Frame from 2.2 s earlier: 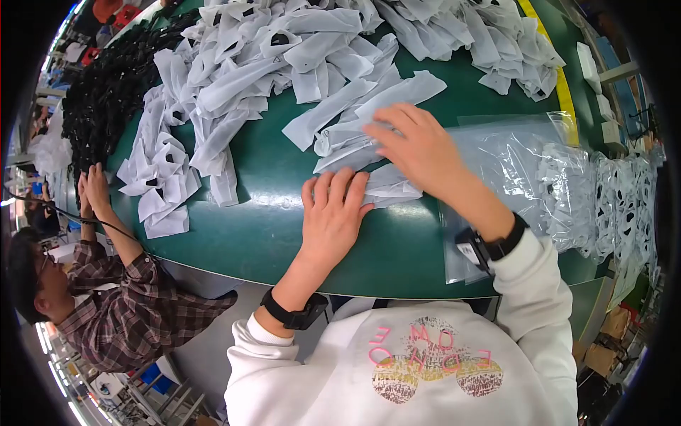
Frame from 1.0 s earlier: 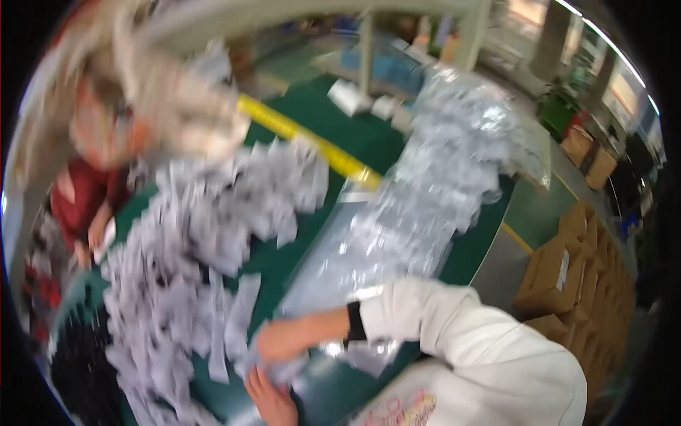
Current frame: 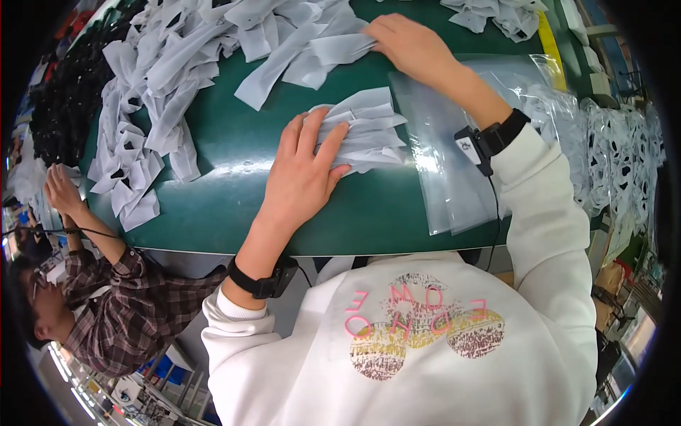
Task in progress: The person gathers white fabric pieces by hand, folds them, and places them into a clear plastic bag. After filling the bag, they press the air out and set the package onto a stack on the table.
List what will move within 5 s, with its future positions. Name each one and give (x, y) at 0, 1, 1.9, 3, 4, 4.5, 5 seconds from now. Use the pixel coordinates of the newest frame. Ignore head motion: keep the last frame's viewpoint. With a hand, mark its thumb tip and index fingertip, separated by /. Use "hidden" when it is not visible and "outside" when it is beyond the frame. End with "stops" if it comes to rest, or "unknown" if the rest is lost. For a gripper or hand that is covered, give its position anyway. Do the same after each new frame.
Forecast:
clear plastic bag: (500, 133) (500, 133) (518, 147) (511, 136) (507, 124) (513, 128) (525, 138)
bundle of white fabric sleeves: (356, 131) (341, 138) (461, 182) (482, 119) (492, 114) stops
left hand: (347, 168)/(345, 127) (337, 171)/(338, 115) (425, 199)/(461, 142) (459, 124)/(477, 72) (474, 118)/(480, 84) (480, 121)/(489, 85) (466, 111)/(475, 80)
right hand: (369, 46)/(362, 31) (344, 179)/(349, 119) (497, 181)/(497, 179) (461, 190)/(466, 183) (615, 139)/(646, 144) (541, 149)/(564, 140) (432, 157)/(463, 123)

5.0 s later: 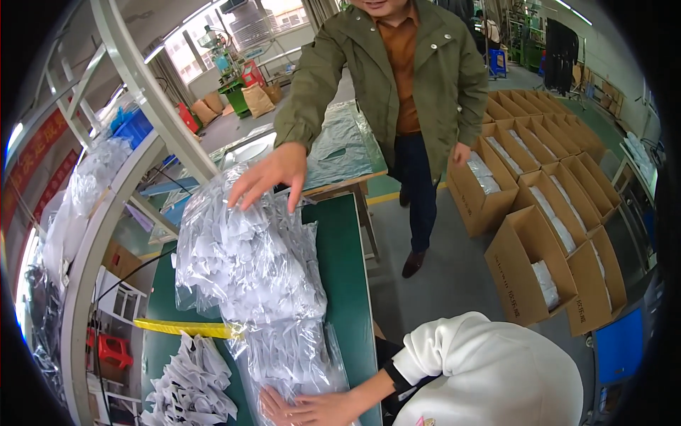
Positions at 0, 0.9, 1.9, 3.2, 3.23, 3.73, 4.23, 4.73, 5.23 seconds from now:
clear plastic bag: (293, 373) (291, 411) outside stops
bundle of white fabric sleeves: (293, 383) (289, 405) hidden hidden hidden hidden hidden hidden hidden
left hand: (294, 404)/(271, 395) outside/(284, 423) outside outside outside outside outside outside outside
right hand: outside (339, 405)/(329, 402) outside outside outside outside outside outside outside

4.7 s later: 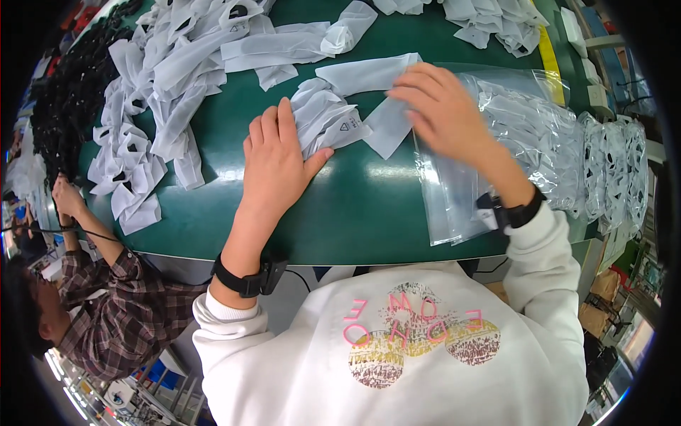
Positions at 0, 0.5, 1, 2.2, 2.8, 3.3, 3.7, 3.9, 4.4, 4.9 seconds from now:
clear plastic bag: (511, 144) (511, 144) (511, 144) (500, 167) (520, 161) (519, 156) (535, 170) (524, 166) (517, 136) (506, 150)
bundle of white fabric sleeves: (317, 119) (316, 132) (325, 143) (313, 152) (309, 150) (444, 172) (471, 178) (488, 181) (504, 143) hidden
white fabric sleeve: (389, 125) (389, 125) (389, 125) (389, 125) (389, 125) (389, 125) (389, 125) (389, 125) (389, 125) (401, 111)
left hand: (325, 152)/(285, 102) (319, 158)/(281, 109) (328, 161)/(295, 113) (308, 185)/(289, 134) (298, 179)/(289, 133) (428, 200)/(444, 148) (454, 198)/(474, 151) (467, 201)/(496, 158) (499, 190)/(520, 148) (396, 127)/(402, 90)
right hand: (402, 118)/(388, 98) (359, 185)/(343, 169) (361, 183)/(354, 166) (462, 199)/(476, 190) (464, 186)/(468, 187) (477, 188)/(485, 181) (500, 206)/(512, 205) (476, 216)/(487, 218) (464, 208)/(473, 205) (462, 140)/(467, 113)

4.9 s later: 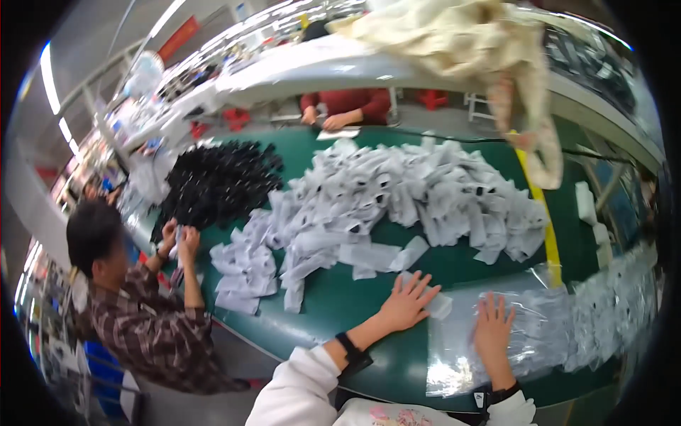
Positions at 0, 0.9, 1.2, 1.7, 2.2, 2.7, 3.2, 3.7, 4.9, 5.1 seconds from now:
bundle of white fabric sleeves: hidden (391, 294) (414, 296) (425, 316) (460, 360) (430, 366) (383, 353) (390, 350) (385, 309) (384, 313)
left hand: (426, 311)/(434, 286) (389, 313)/(383, 294) (404, 308)/(399, 286) (428, 325)/(431, 304) (459, 362)/(467, 349) (440, 353)/(437, 353) (353, 333)/(357, 329) (371, 352)/(379, 335) (370, 322)/(370, 299) (375, 324)/(378, 299)
right hand: (475, 322)/(481, 302) (421, 269)/(420, 252) (430, 274)/(433, 257) (427, 328)/(436, 299) (459, 378)/(482, 345) (414, 378)/(425, 349) (404, 365)/(403, 350) (428, 315)/(424, 297) (398, 273)/(393, 265) (398, 303)/(393, 296)

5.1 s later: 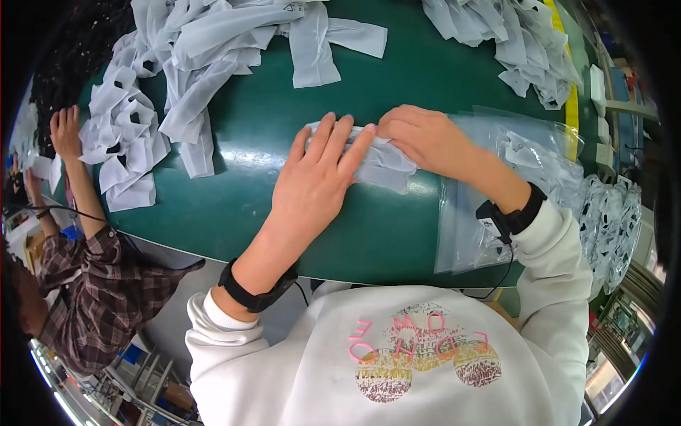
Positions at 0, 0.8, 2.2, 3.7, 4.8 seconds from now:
clear plastic bag: (516, 176) (516, 176) (516, 176) (524, 202) (544, 196)
bundle of white fabric sleeves: (367, 158) (384, 163) (382, 160) (441, 218) (514, 173)
left hand: (352, 175)/(357, 135) (357, 183)/(368, 142) (358, 181)/(375, 143) (403, 227)/(455, 183) (505, 186)/(525, 156)
right hand: (390, 141)/(381, 128) (413, 118)/(405, 105) (392, 127)/(384, 114) (483, 228)/(496, 224) (545, 148)/(555, 129)

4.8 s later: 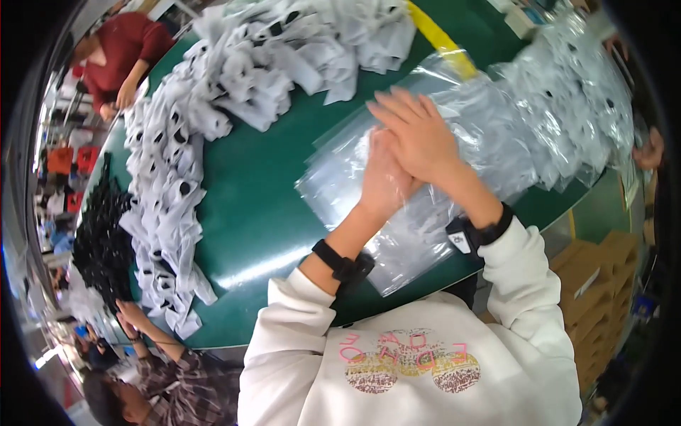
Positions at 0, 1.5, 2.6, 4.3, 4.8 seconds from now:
clear plastic bag: (442, 160) (425, 162) stops
bundle of white fabric sleeves: hidden (301, 264) (308, 261) (295, 279) (299, 255)
loose bunch of white fabric sleeves: (255, 91) (240, 226) (232, 216) stops
left hand: (419, 177)/(410, 136) (291, 279)/(282, 255) (300, 276)/(290, 258) (303, 287)/(281, 255) (302, 282)/(281, 244)
right hand: (385, 129)/(375, 104) (294, 216)/(273, 204) (301, 203)/(288, 196) (287, 230)/(292, 226) (277, 229)/(279, 223)

